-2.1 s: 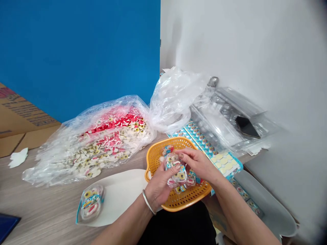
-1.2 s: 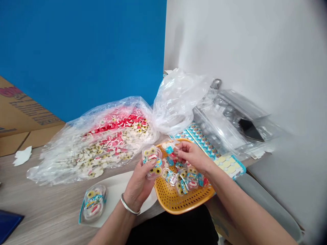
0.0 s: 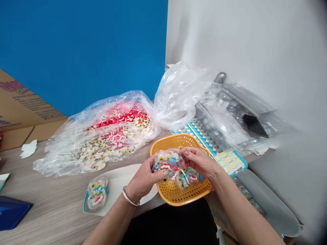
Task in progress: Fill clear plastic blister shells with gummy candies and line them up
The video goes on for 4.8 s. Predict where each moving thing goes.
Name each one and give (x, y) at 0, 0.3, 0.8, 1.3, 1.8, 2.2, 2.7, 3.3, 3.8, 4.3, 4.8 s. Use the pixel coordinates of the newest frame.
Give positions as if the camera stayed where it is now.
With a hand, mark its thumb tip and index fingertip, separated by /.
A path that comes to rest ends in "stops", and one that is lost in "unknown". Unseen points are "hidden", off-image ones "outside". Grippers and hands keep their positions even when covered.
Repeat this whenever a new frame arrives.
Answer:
stack of clear gummy candy blister packs: (163, 165) (165, 166) (168, 166) (168, 164) (133, 179) (113, 194) (124, 189) (119, 189) (118, 189) (115, 193) (111, 191)
left hand: (171, 172)/(172, 156) (172, 175)/(173, 156) (175, 175)/(175, 158) (166, 154)/(171, 151) (137, 181)/(135, 162) (118, 205)/(99, 175) (104, 198)/(107, 186) (100, 199)/(102, 184) (101, 198)/(105, 185) (104, 197)/(104, 183) (104, 197)/(103, 183)
right hand: (182, 154)/(180, 157) (180, 161)/(181, 161) (174, 165)/(181, 163) (181, 168)/(172, 157) (141, 176)/(143, 158) (116, 178)/(114, 178) (121, 176)/(127, 175) (116, 180)/(123, 175) (117, 180)/(124, 181) (117, 181)/(121, 182) (114, 178)/(116, 178)

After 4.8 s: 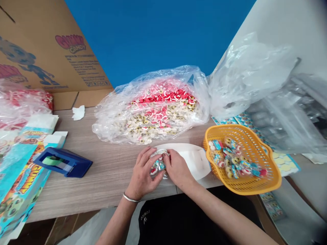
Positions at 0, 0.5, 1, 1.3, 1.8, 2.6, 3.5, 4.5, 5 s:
clear gummy blister pack with blue label: hidden (182, 160) (182, 162) (179, 158) (164, 165) (162, 163) hidden hidden hidden
clear gummy blister pack with blue label: hidden hidden hidden hidden hidden (225, 149) (169, 166) (160, 162) (160, 162)
left hand: (161, 170)/(162, 157) (159, 168)/(162, 157) (158, 170)/(163, 159) (154, 169)/(162, 163) (164, 175)/(164, 158) (159, 168)/(163, 157) (156, 169)/(161, 155) (159, 172)/(163, 157) (222, 185)/(241, 176)
right hand: (166, 154)/(164, 154) (221, 151)/(218, 152) (186, 162)/(186, 154) (181, 160)/(180, 153) (165, 164)/(166, 154) (221, 152)/(219, 152) (173, 160)/(176, 161) (222, 149)/(219, 150) (231, 143)/(229, 140)

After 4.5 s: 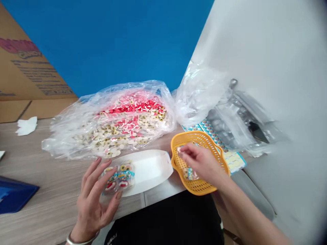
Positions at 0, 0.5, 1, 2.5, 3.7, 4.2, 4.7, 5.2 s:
bunch of clear gummy candy blister packs: hidden hidden (199, 156) (181, 148) (179, 148) (189, 150) (182, 158) (155, 170)
left hand: (119, 186)/(119, 170) (179, 189)/(191, 178) (199, 155)/(196, 149) (176, 139)/(179, 138) (181, 143)/(178, 139) (183, 140)/(189, 139) (188, 154)/(185, 144) (131, 166)/(139, 157)
right hand: (180, 155)/(179, 156) (195, 148)/(194, 145) (201, 145)/(195, 144) (194, 144)/(189, 145) (189, 155)/(186, 149) (206, 150)/(196, 146) (188, 158)/(186, 142) (158, 165)/(153, 155)

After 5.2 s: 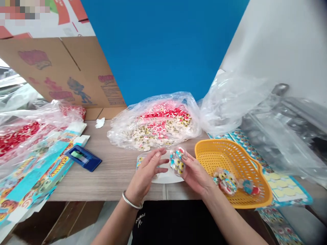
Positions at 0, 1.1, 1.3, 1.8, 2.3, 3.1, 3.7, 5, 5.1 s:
bunch of clear gummy candy blister packs: (178, 161) (178, 161) (188, 157) (213, 158) (215, 153) (179, 164) (169, 166) stops
clear gummy blister pack with blue label: hidden (167, 155) (171, 154) (177, 165) (205, 165) (148, 152) (136, 151) stops
left hand: (160, 152)/(166, 150) (167, 156)/(166, 154) (169, 155)/(169, 153) (174, 166)/(177, 162) (212, 167)/(203, 159) (150, 156)/(145, 150) (138, 155)/(133, 150) stops
right hand: (181, 157)/(177, 150) (182, 156)/(178, 150) (193, 152)/(191, 146) (221, 152)/(215, 144) (219, 151)/(214, 144) (179, 164)/(179, 158) (171, 166)/(174, 154) (169, 168)/(174, 159) (170, 169)/(174, 156)

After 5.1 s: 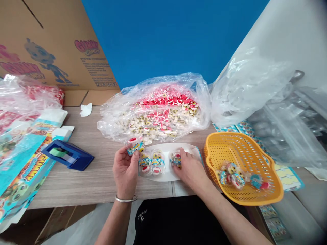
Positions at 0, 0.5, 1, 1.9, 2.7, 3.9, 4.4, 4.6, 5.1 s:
clear gummy blister pack with blue label: (135, 147) (134, 147) (157, 149) (225, 174) (218, 174) (210, 172) (208, 167) (203, 166) (194, 165)
left hand: (138, 152)/(132, 146) (138, 152)/(131, 146) (159, 156)/(154, 146) (224, 179)/(225, 171) (208, 173)/(213, 165) (207, 173)/(210, 174) (211, 172)/(211, 172) (203, 167)/(203, 173) (186, 170)/(190, 160)
right hand: (176, 165)/(180, 150) (174, 160)/(176, 150) (177, 152)/(173, 144) (239, 178)/(234, 170) (228, 183)/(230, 189) (217, 177)/(222, 169) (212, 172)/(212, 158) (207, 168)/(207, 153) (198, 160)/(192, 153)

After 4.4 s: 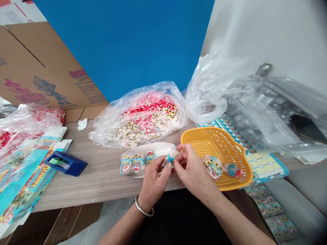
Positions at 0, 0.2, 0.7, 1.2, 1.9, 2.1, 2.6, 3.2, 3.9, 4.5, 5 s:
clear gummy blister pack with blue label: (171, 159) (168, 158) (162, 159) (150, 158) (150, 159) (150, 159) (150, 159) (150, 159) hidden hidden hidden
clear gummy blister pack with blue label: hidden hidden hidden (211, 169) (211, 169) (213, 165) (215, 156) (154, 151) (149, 157) stops
clear gummy blister pack with blue label: hidden hidden hidden hidden (199, 168) (199, 168) (201, 162) (121, 157) (143, 156) (150, 156) (151, 154)
left hand: (171, 162)/(175, 163) (168, 160)/(170, 165) (157, 164)/(159, 155) (128, 163)/(129, 156) (159, 161)/(164, 156) (198, 165)/(204, 161) (201, 168)/(200, 152) (120, 153)/(115, 145) (136, 153)/(135, 145) (127, 151)/(127, 145) (184, 153)/(189, 148)
right hand: (175, 162)/(175, 151) (172, 160)/(173, 147) (162, 154)/(163, 149) (156, 152)/(154, 151) (199, 143)/(195, 140) (218, 168)/(208, 156) (212, 159)/(211, 156) (156, 151)/(153, 148) (146, 153)/(148, 152) (150, 154)/(151, 152) (212, 153)/(212, 152)

